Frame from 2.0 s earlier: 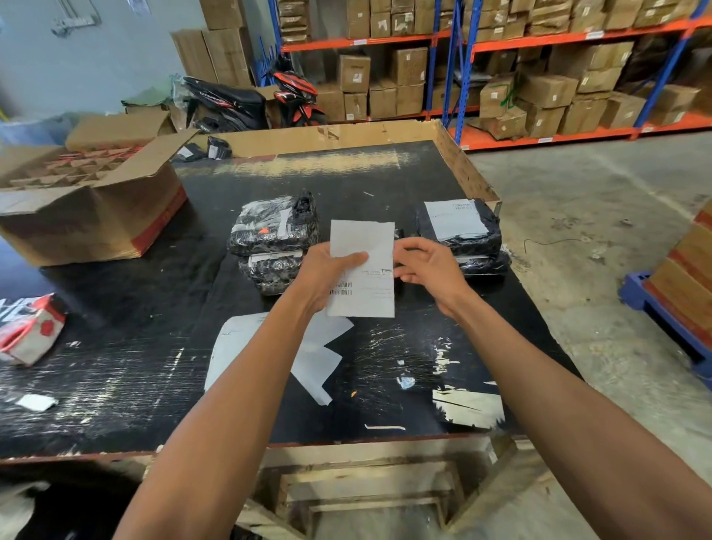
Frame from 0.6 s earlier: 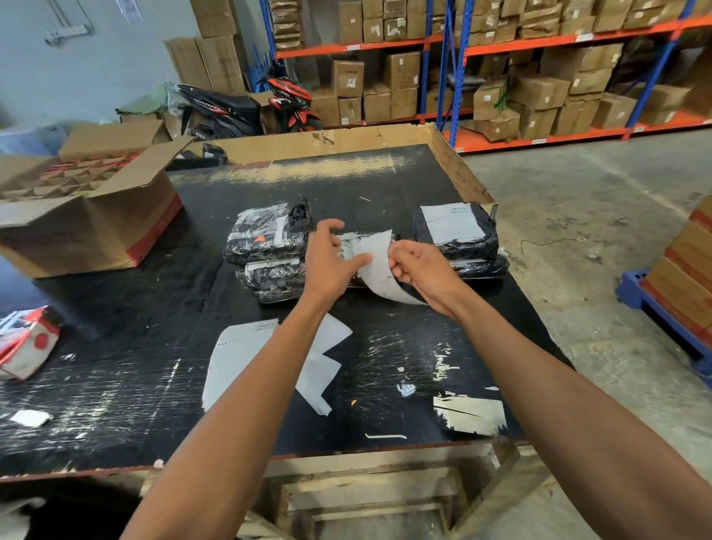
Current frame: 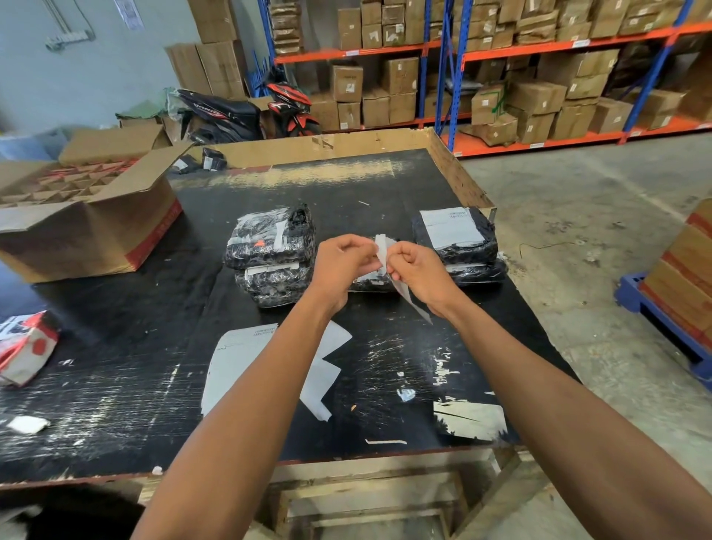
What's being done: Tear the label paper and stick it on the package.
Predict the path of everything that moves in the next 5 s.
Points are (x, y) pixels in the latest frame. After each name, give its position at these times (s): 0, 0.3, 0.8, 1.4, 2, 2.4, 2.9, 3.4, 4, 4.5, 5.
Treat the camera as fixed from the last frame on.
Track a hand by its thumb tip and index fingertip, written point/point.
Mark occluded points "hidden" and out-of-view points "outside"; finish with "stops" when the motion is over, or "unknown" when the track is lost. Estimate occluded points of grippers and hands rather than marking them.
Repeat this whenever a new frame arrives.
white shipping label: (392, 271) (391, 286) (396, 283) (362, 244) (321, 221) (358, 263) (373, 289) (371, 268) (368, 240) (366, 245) (364, 246)
white label backing paper: hidden hidden hidden (402, 264) (400, 318) (354, 345) stops
left hand: (375, 252)/(376, 251) (375, 255)/(376, 254) (378, 247)/(387, 254) (334, 240)/(336, 239) (295, 217)/(300, 215) (330, 237)/(342, 235) (349, 318)/(358, 293) (348, 261)/(350, 263) (348, 239)/(348, 234) (353, 256)/(349, 244) (355, 259)/(340, 231)
right hand: (391, 265)/(385, 270) (387, 245)/(382, 247) (389, 245)/(387, 251) (422, 272)/(420, 267) (421, 322)/(403, 312) (393, 286)/(376, 302) (389, 279)/(388, 276) (394, 266)/(393, 261) (383, 251)/(385, 240) (383, 262)/(384, 245) (385, 260)/(377, 260)

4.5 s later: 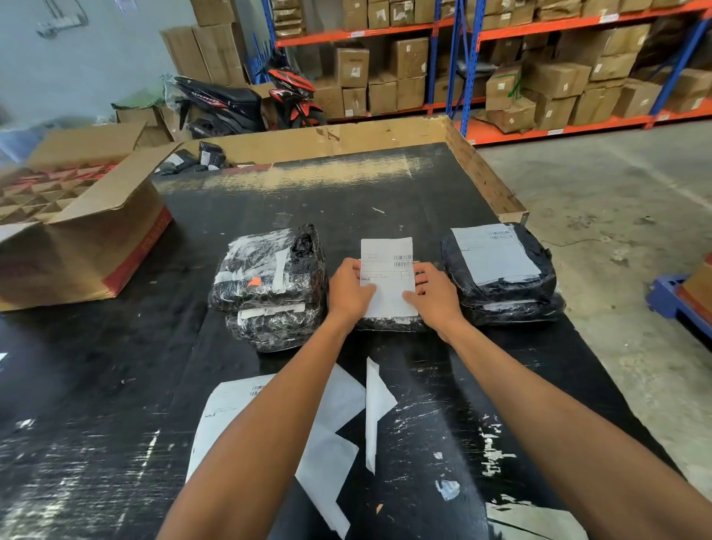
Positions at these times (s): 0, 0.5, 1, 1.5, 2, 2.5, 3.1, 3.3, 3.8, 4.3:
white shipping label: (387, 277) (385, 279) (389, 286) (388, 287) (398, 248) (494, 227) (501, 228) (509, 227) stops
black plastic-wrapped package: (388, 303) (388, 303) (388, 303) (388, 298) (401, 256) (491, 239) (499, 240) (506, 242) stops
left hand: (370, 287)/(365, 272) (372, 290)/(354, 256) (377, 267)/(374, 254) (355, 268)/(350, 255) (353, 274)/(350, 266) (390, 303)/(381, 283) (389, 312)/(381, 290) (390, 324)/(384, 307) (258, 392)/(283, 385) (233, 420)/(250, 392)
right hand: (407, 295)/(409, 273) (409, 291)/(400, 292) (403, 269)/(401, 256) (405, 252)/(416, 271) (400, 220)/(434, 210) (502, 203)/(511, 226) (532, 210)/(540, 224) (516, 229)/(527, 224) (319, 390)/(310, 391) (273, 407)/(290, 417)

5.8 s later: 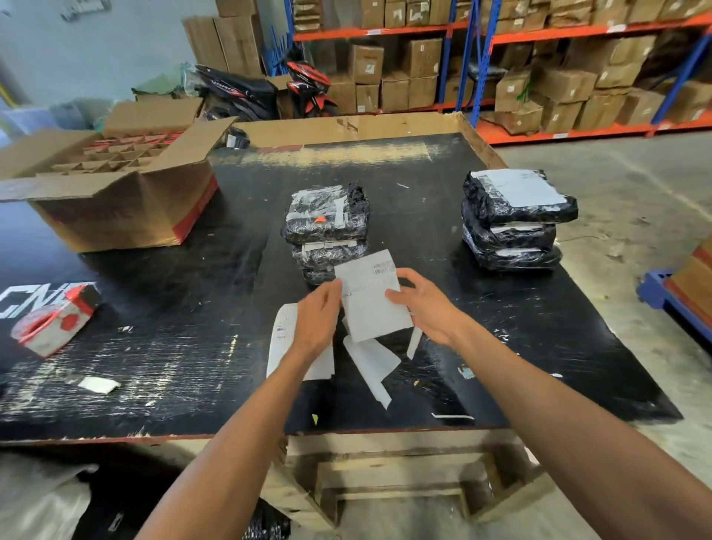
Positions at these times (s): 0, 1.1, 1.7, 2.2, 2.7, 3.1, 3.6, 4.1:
white shipping label: (373, 295) (412, 299) (415, 298) (435, 290) (431, 237) (402, 237) (368, 233) (394, 242)
white label backing paper: hidden hidden hidden hidden (452, 280) (463, 255) (481, 293) (389, 326)
left hand: (339, 283)/(345, 300) (415, 277)/(413, 273) (416, 277)/(404, 266) (430, 250)/(424, 253) (401, 237)/(406, 235) (361, 240)/(364, 238) (344, 222)/(346, 222) (361, 225)/(361, 223)
right hand: (386, 293)/(383, 279) (443, 270)/(439, 274) (442, 272)/(437, 279) (428, 251)/(426, 268) (454, 249)/(452, 252) (491, 259)/(487, 259) (492, 287)/(469, 293) (397, 313)/(395, 314)

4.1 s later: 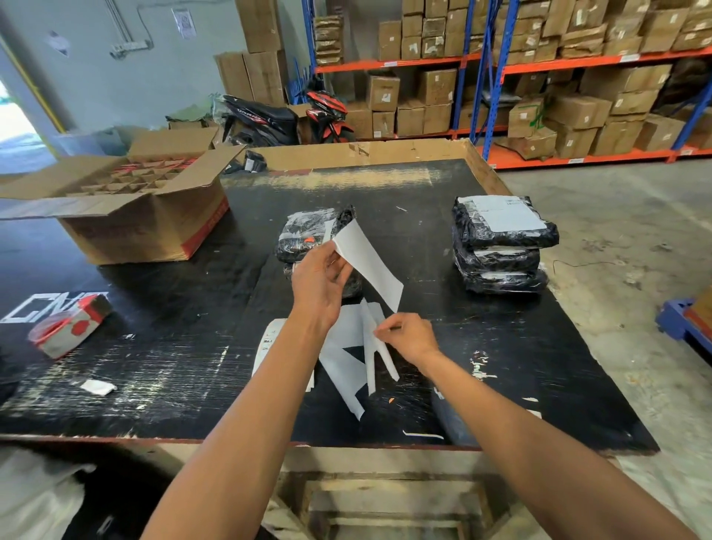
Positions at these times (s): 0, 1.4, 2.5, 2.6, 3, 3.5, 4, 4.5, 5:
white shipping label: (368, 263) (320, 216) (306, 218) (305, 217) (311, 228) (312, 231) (310, 230) (313, 232) (359, 230)
white label backing paper: (369, 343) (381, 355) stops
black plastic-wrapped package with orange sticker: (310, 233) (310, 233) (310, 233) (310, 233) (310, 233) (310, 233) (310, 233) (315, 239) (351, 233)
left hand: (339, 246)/(339, 244) (296, 213)/(297, 209) (296, 230)/(293, 211) (296, 229)/(295, 206) (300, 223)/(310, 218) (313, 220)/(311, 207) (299, 263)/(303, 216) (291, 218)/(285, 216) (322, 243)/(333, 239)
right hand: (377, 331)/(376, 332) (343, 217)/(337, 212) (329, 227)/(336, 199) (328, 227)/(331, 210) (327, 219)/(318, 220) (316, 216)/(329, 205) (326, 257)/(330, 210) (341, 204)/(354, 230) (387, 216)/(376, 235)

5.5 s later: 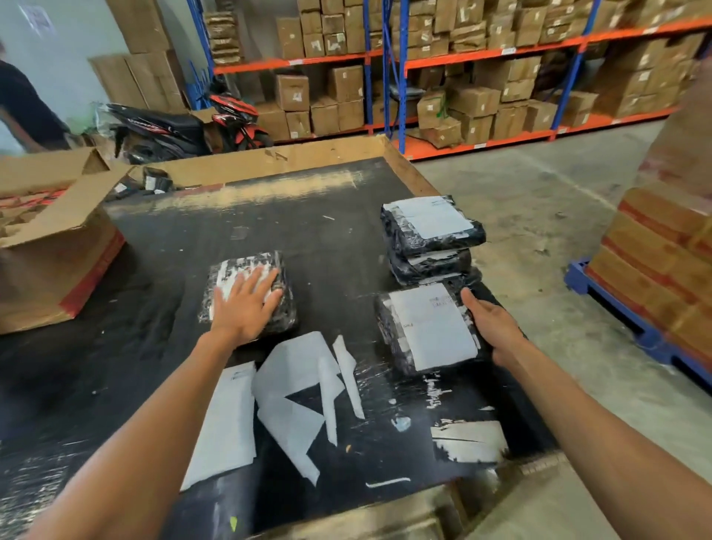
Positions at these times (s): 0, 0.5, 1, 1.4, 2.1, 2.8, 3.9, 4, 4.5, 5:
white shipping label: (433, 325) (454, 323) (460, 322) stops
black plastic-wrapped package with orange sticker: (432, 330) (459, 324) (465, 323) stops
white shipping label: (222, 423) (222, 423) (222, 423) (222, 423) (244, 390) (305, 354) (295, 363) (295, 361) (317, 353) (326, 345)
left hand: (275, 291)/(273, 270) (288, 315)/(270, 281) (247, 355)/(268, 340) (209, 400)/(212, 378) (201, 398)/(207, 376) (289, 342)/(293, 333) (297, 333)/(297, 325) (297, 334)/(299, 323) (303, 303)/(301, 301) (289, 305)/(296, 307)
right hand: (459, 290)/(453, 315) (481, 289)/(484, 307) (347, 328)/(341, 327) (241, 382)/(262, 405) (260, 366)/(267, 366) (325, 324)/(320, 315) (324, 318)/(315, 327) (320, 316)/(311, 326) (310, 305)/(304, 315) (310, 309)/(304, 317)

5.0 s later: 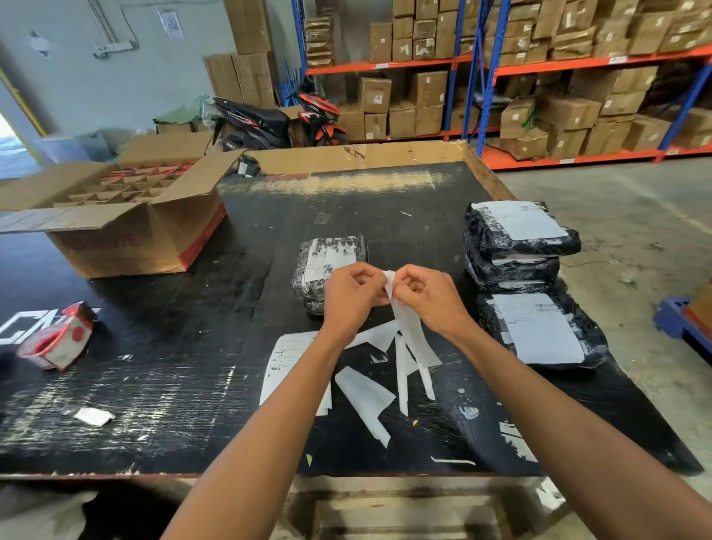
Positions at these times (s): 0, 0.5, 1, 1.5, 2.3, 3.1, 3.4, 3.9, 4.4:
white shipping label: (409, 321) (392, 284) (366, 271) (318, 277) (366, 263) (426, 285) (401, 276) (332, 245) (328, 250)
white label backing paper: hidden hidden (406, 283) (445, 289) (384, 367) stops
left hand: (380, 280)/(386, 283) (376, 276)/(382, 272) (337, 270)/(337, 267) (288, 277)/(289, 271) (353, 262)/(353, 261) (403, 293)/(402, 288) (376, 282)/(378, 280) (307, 248)/(309, 245) (312, 264)/(309, 252)
right hand: (397, 287)/(392, 292) (391, 271)/(389, 273) (423, 283)/(420, 281) (447, 293)/(436, 292) (375, 307)/(387, 275) (435, 290)/(431, 284) (419, 278)/(412, 275) (350, 253)/(349, 245) (345, 267)/(345, 253)

